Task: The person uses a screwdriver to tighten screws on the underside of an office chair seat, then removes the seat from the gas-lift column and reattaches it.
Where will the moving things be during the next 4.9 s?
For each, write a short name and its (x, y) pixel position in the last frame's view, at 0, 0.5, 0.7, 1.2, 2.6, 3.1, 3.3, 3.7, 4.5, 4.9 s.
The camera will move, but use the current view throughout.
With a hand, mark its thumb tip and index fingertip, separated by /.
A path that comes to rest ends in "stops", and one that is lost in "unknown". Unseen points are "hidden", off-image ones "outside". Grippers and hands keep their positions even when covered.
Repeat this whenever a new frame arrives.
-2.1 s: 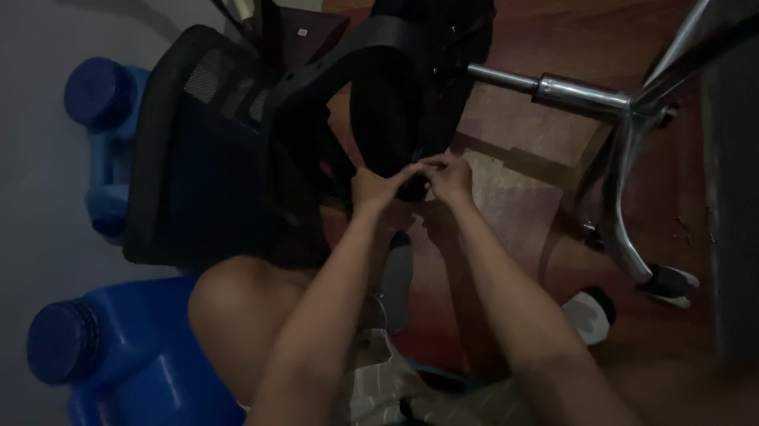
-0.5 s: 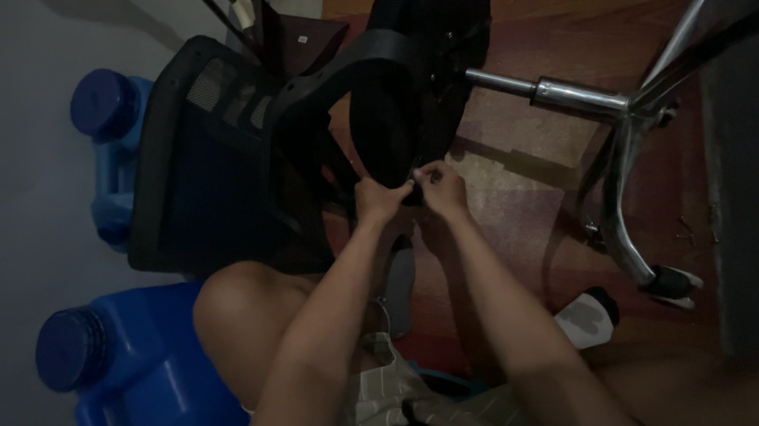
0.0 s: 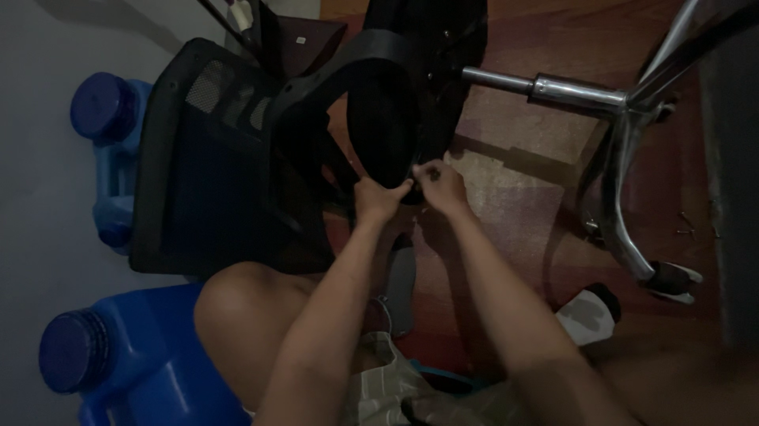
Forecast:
small metal screwdriver (hex key): (432, 174) hidden hidden hidden hidden hidden hidden hidden (452, 174) (447, 155)
left hand: (411, 182)/(393, 188) (411, 181)/(389, 191) (410, 184)/(389, 200) (414, 184)/(389, 199) (405, 172)/(388, 202) (405, 174)/(389, 204) (406, 175)/(387, 206) (406, 174)/(389, 205) (406, 73)/(364, 23) (411, 66)/outside
right hand: (416, 166)/(421, 170) (417, 166)/(422, 171) (421, 165)/(421, 178) (420, 166)/(421, 183) (419, 162)/(418, 181) (421, 164)/(420, 182) (426, 165)/(418, 180) (425, 164)/(423, 182) (456, 149)/(451, 138) (452, 140)/(448, 129)

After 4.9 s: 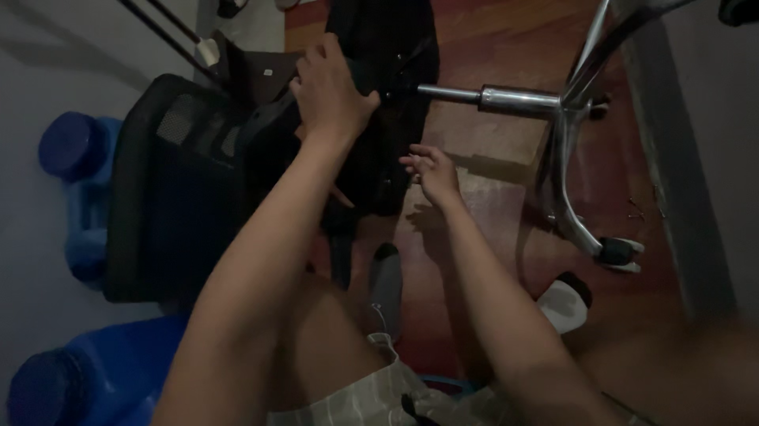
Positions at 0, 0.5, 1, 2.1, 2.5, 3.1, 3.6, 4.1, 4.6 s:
black mesh office chair: (358, 134) (356, 132) (347, 139) (350, 129) (349, 132) (346, 138) (344, 139) (338, 140) (344, 135)
small metal screwdriver (hex key): (415, 173) hidden hidden hidden hidden hidden hidden hidden (388, 113)
left hand: (373, 95)/(329, 37) (369, 92)/(332, 34) (363, 93)/(336, 59) (357, 85)/(334, 63) (355, 89)/(331, 68) (356, 96)/(336, 61) (350, 97)/(326, 57) (349, 102)/(322, 52) (352, 99)/(327, 45)
right hand: (418, 159)/(414, 150) (379, 116)/(377, 106) (371, 121)/(372, 99) (363, 119)/(372, 102) (364, 122)/(372, 106) (367, 126)/(374, 106) (363, 121)/(362, 106) (391, 120)/(379, 118) (392, 101)/(387, 115)

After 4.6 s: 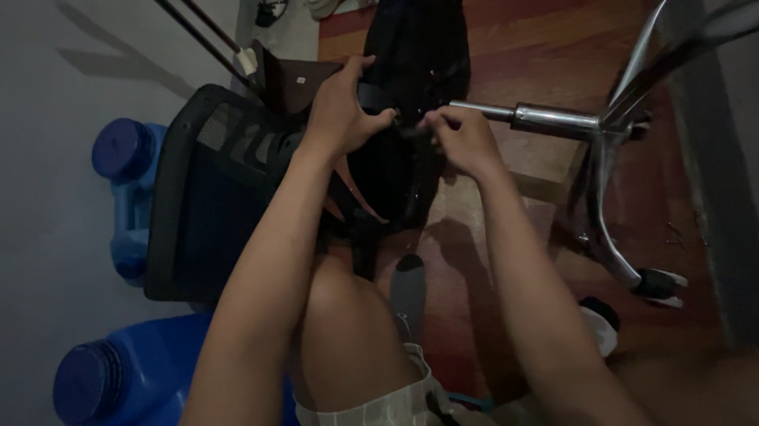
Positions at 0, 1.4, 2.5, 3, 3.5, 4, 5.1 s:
small metal screwdriver (hex key): (425, 128) (409, 123) stops
right hand: (429, 117)/(423, 130) (412, 131)/(410, 128) (419, 125)/(415, 135) (408, 129)/(406, 135) (419, 127)/(415, 136) (414, 129)/(415, 129) (416, 122)/(408, 119)

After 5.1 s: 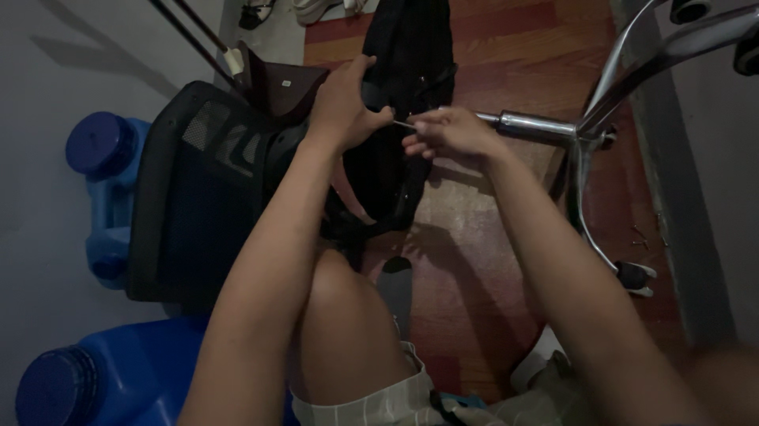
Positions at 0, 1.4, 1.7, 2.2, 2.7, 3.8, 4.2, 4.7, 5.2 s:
small metal screwdriver (hex key): (407, 124) (409, 126) (413, 127) (410, 127) (412, 127) (407, 125) (410, 123) (429, 119) (419, 122)
right hand: (416, 121)/(407, 118) (423, 124)/(412, 136) (422, 141)/(422, 137) (425, 122)/(431, 103) (427, 114)/(412, 117) (418, 127)/(417, 123) (422, 116)/(418, 101) (429, 113)/(414, 121) (396, 115)/(403, 125)

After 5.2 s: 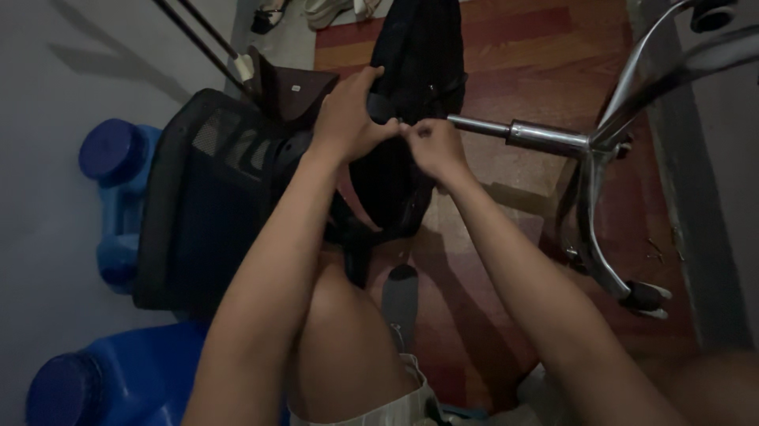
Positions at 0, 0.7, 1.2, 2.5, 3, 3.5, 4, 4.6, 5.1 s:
right hand: (400, 124)/(407, 134) (395, 127)/(403, 137) (399, 133)/(403, 140) (400, 139)/(402, 129) (400, 143)/(405, 132) (402, 139)/(403, 130) (396, 150)/(402, 129) stops

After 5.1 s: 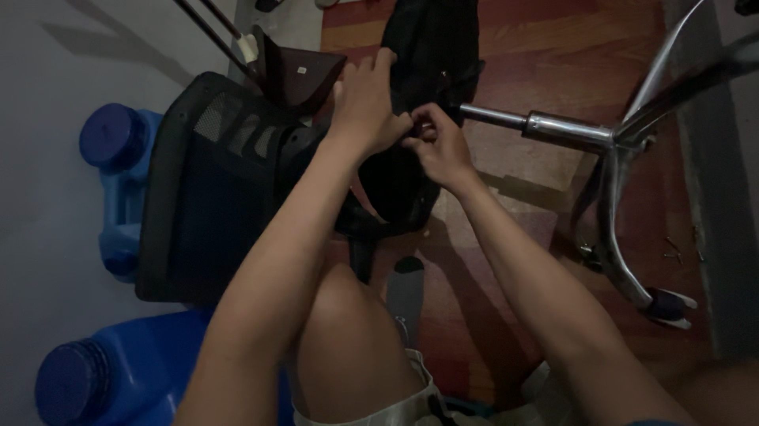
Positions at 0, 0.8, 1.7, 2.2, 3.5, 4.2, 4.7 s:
small metal screwdriver (hex key): (425, 128) (425, 133) (431, 133) (438, 134) (431, 144) (442, 127) (440, 117)
left hand: (402, 119)/(389, 56) (401, 118)/(396, 55) (399, 138)/(403, 111) (401, 128)/(403, 115) (401, 129)/(409, 113) (398, 136)/(400, 118) (401, 138)/(402, 120)
right hand: (406, 141)/(410, 121) (406, 139)/(409, 122) (412, 139)/(410, 121) (409, 141)/(409, 117) (422, 149)/(415, 130) (430, 127)/(428, 124) (449, 116)/(444, 117)

